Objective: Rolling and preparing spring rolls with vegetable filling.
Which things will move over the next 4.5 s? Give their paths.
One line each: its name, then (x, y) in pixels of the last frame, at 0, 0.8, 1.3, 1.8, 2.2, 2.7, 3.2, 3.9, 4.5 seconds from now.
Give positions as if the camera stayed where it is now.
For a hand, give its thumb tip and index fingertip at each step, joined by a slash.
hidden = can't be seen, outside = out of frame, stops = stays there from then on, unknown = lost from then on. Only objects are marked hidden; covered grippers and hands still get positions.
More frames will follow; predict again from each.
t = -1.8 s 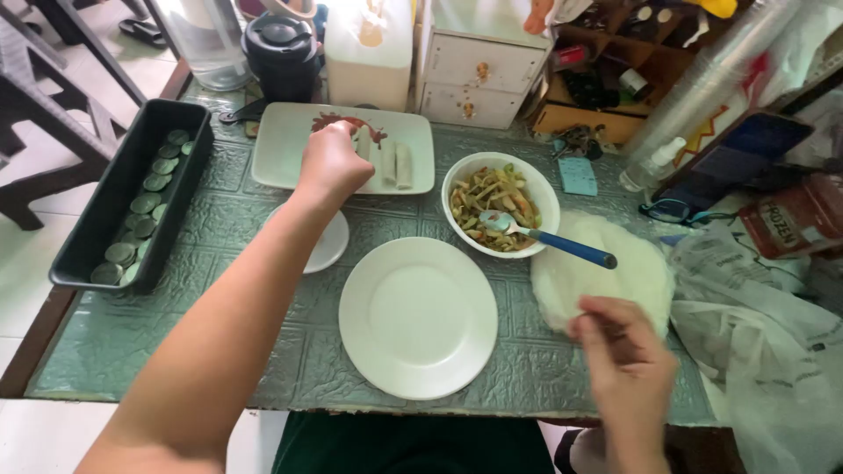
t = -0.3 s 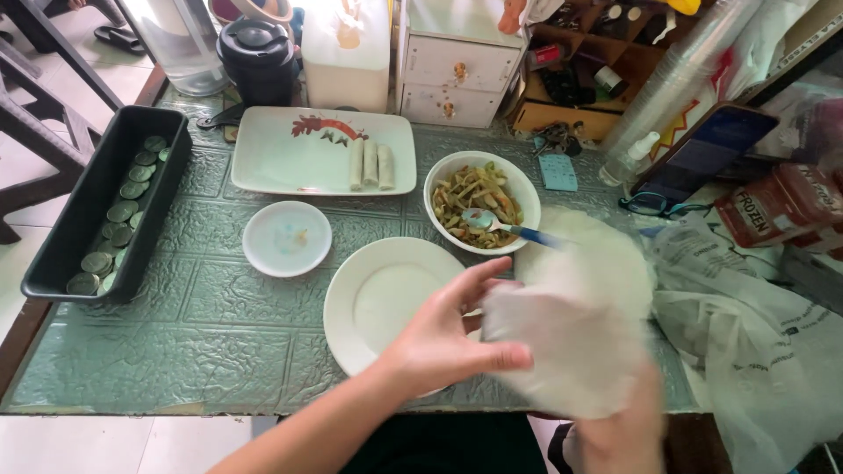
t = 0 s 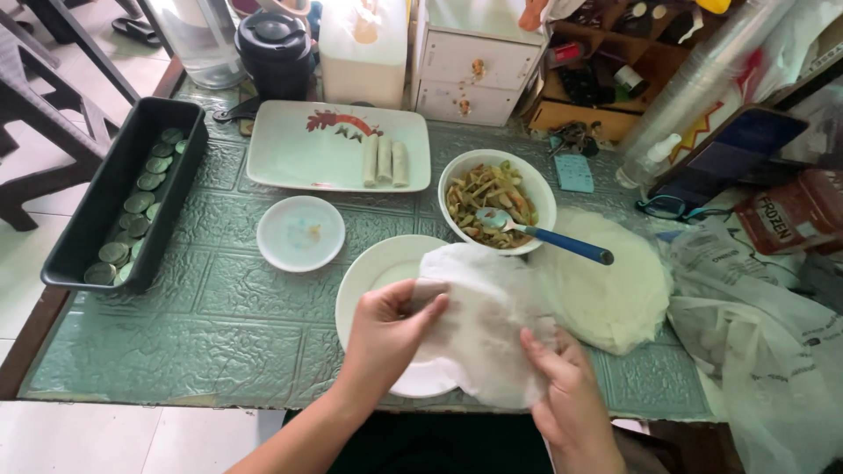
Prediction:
thin white spring roll wrapper: (485, 323) (417, 325) (415, 335) (413, 315) stops
blue-handled spoon: (536, 233) (536, 233) (536, 233) (536, 233) (523, 233) (534, 222) (545, 227) (564, 205) (543, 234)
portion of vegetable filling: hidden hidden hidden (488, 200) hidden hidden hidden (504, 182) (468, 230)
left hand: (448, 301)/(452, 297) (369, 285)/(439, 269) (350, 267)/(425, 287) (362, 302)/(361, 252) (358, 297)/(338, 253) (357, 297)/(344, 261) (357, 299)/(348, 265) (356, 300)/(349, 266) (350, 293)/(346, 269)
right hand: (523, 333)/(524, 316) (503, 316)/(434, 277) (461, 314)/(466, 266) (458, 299)/(464, 261) (543, 241)/(554, 224) (555, 232)/(556, 224) (556, 230)/(555, 230) (576, 209)/(571, 207) (559, 238)/(549, 228)

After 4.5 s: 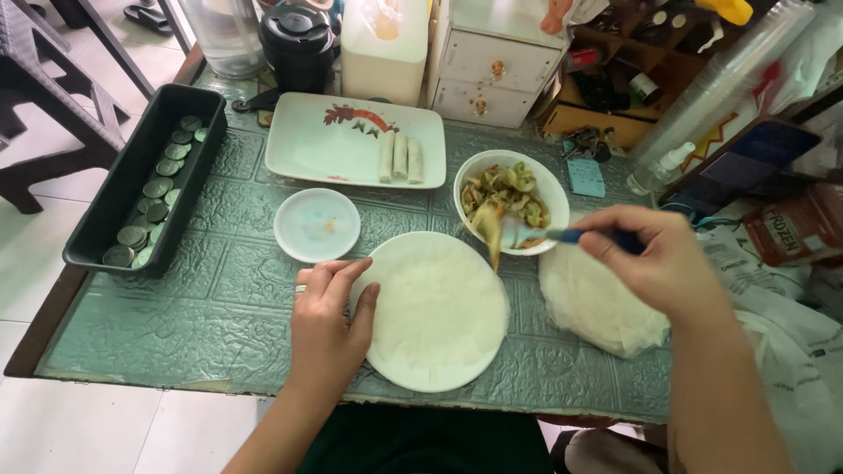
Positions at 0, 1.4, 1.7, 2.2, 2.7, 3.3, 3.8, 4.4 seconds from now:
blue-handled spoon: (566, 236) (565, 257) (562, 222) (555, 222) (577, 222) (570, 243) (502, 308) (516, 320)
portion of vegetable filling: (490, 229) (435, 320) (436, 323) (427, 326) (430, 325) stops
left hand: (372, 285)/(369, 262) (429, 338)/(418, 328) (429, 343)/(426, 323) (411, 342)/(411, 318) (410, 339)/(408, 315) (405, 339)/(402, 307) (416, 346)/(433, 309) (421, 335)/(418, 321)
right hand: (581, 240)/(572, 230) (582, 268)/(581, 254) (571, 231)/(572, 219) (563, 222)/(560, 223) (590, 224)/(591, 227) (590, 252)/(582, 242) (516, 311)/(509, 304) (535, 330)/(532, 316)

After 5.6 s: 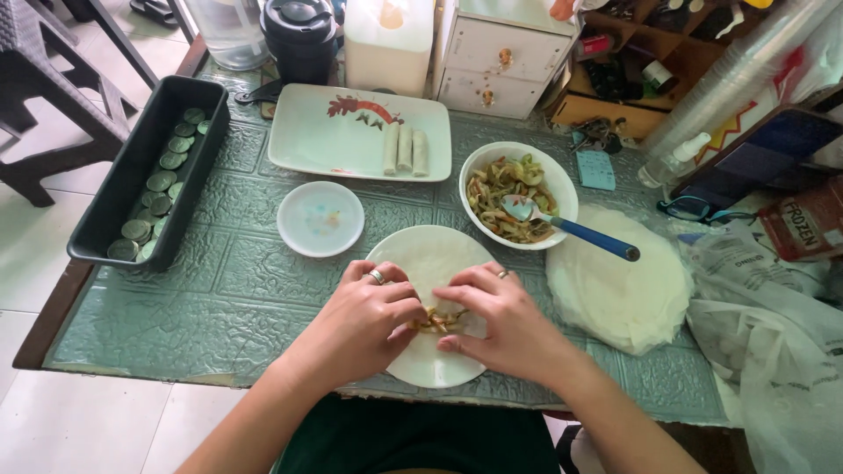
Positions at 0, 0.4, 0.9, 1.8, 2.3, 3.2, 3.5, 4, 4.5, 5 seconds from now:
thin white spring roll wrapper: (431, 294) (431, 294) (431, 294) (431, 294) (431, 294) (431, 294) (436, 300) (437, 289) (438, 283) (438, 276)
left hand: (415, 321)/(416, 324) (418, 332)/(417, 322) (409, 316)/(407, 323) (419, 324)/(415, 324) (407, 329)/(417, 312) (383, 318)/(420, 303) (397, 332)/(421, 309) (419, 326)/(412, 334) (422, 314)/(416, 322) (420, 306)/(422, 306)
right hand: (438, 345)/(437, 298) (449, 343)/(449, 311) (450, 321)/(452, 318) (437, 331)/(438, 323) (459, 323)/(449, 317) (480, 346)/(479, 344) (493, 338)/(477, 346) (450, 364)/(473, 325) (455, 311)/(453, 316) (445, 301)/(452, 307)

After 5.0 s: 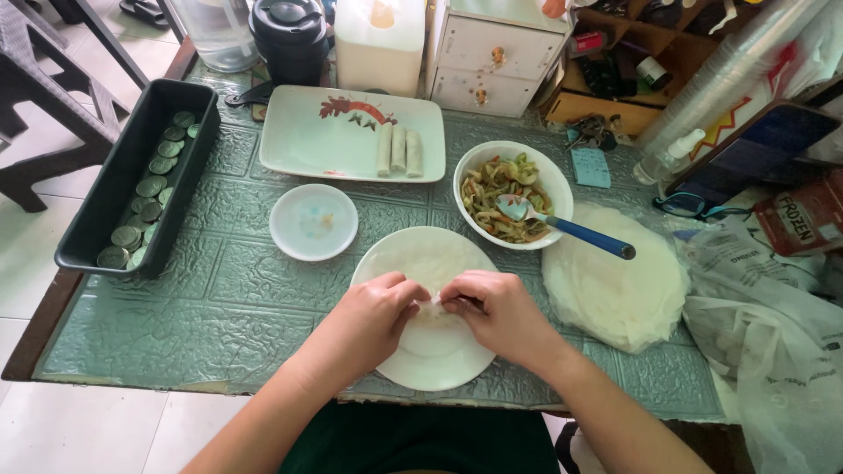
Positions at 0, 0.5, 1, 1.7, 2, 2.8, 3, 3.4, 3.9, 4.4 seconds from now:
left hand: (415, 307)/(417, 307) (411, 309)/(420, 306) (416, 328)/(415, 319) (426, 319)/(420, 316) (426, 322)/(421, 321) (422, 314)/(421, 310) (421, 314)/(421, 308) (420, 308)/(417, 300) (413, 297)/(415, 290) (396, 309)/(405, 279)
right hand: (440, 302)/(447, 307) (443, 300)/(445, 306) (434, 327)/(433, 313) (439, 323)/(437, 319) (440, 321)/(426, 308) (432, 316)/(440, 315) (435, 317)/(442, 306) (434, 307)/(445, 303) (431, 312)/(431, 307) (427, 314)/(413, 304)

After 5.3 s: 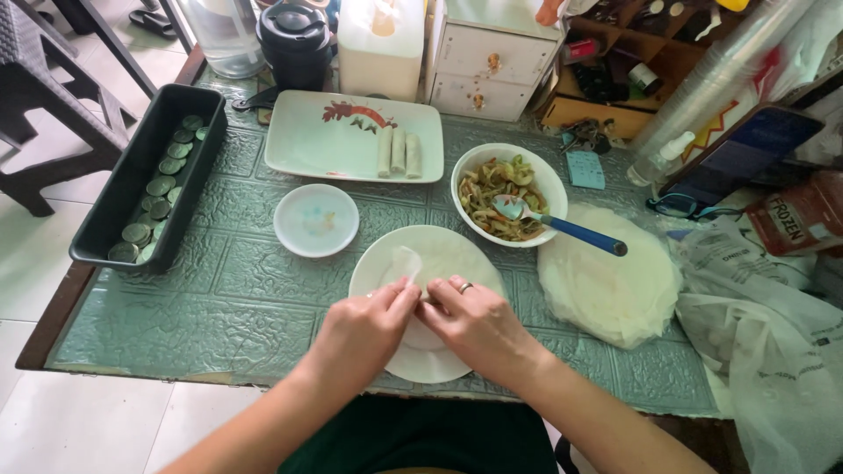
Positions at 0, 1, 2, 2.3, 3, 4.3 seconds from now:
left hand: (401, 312)/(412, 289) (438, 309)/(446, 285) (443, 304)/(444, 301) (422, 317)/(436, 289) (411, 297)/(425, 282) (416, 276)/(405, 280)
right hand: (433, 299)/(428, 306) (463, 301)/(463, 296) (472, 307)/(451, 286) (451, 312)/(455, 282) (451, 296)/(443, 296) (439, 277)/(437, 275)

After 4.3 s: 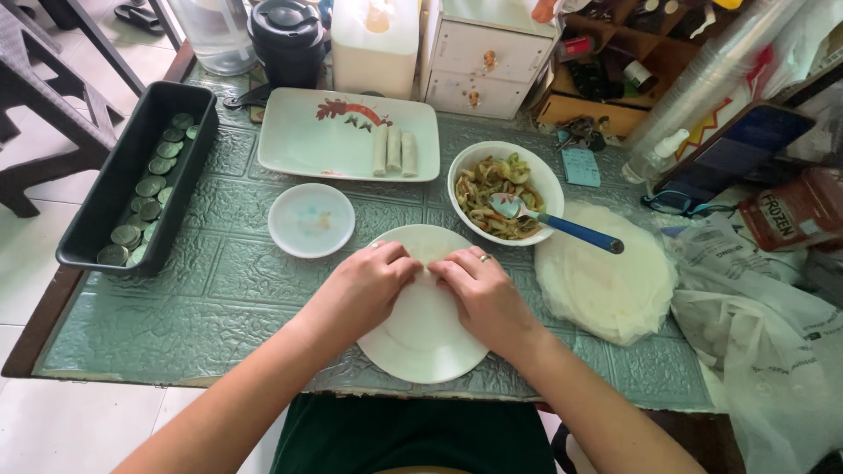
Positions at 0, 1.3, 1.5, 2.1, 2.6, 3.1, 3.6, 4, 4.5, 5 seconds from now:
thin white spring roll wrapper: (425, 270) (426, 298) (428, 297) (432, 298) (420, 308) (416, 307) (408, 304) (414, 304) stops
left hand: (413, 276)/(403, 279) (434, 351)/(432, 303) (433, 353)/(433, 306) (435, 340)/(435, 295) (447, 351)/(429, 304) (454, 355)/(432, 297) stops
right hand: (437, 276)/(435, 274) (436, 312)/(427, 303) (446, 317)/(437, 308) (446, 301)/(444, 300) (364, 248)/(347, 226) (335, 220)/(316, 222) (421, 331)/(401, 277) (435, 342)/(419, 288) (463, 358)/(444, 289) (456, 341)/(449, 278)

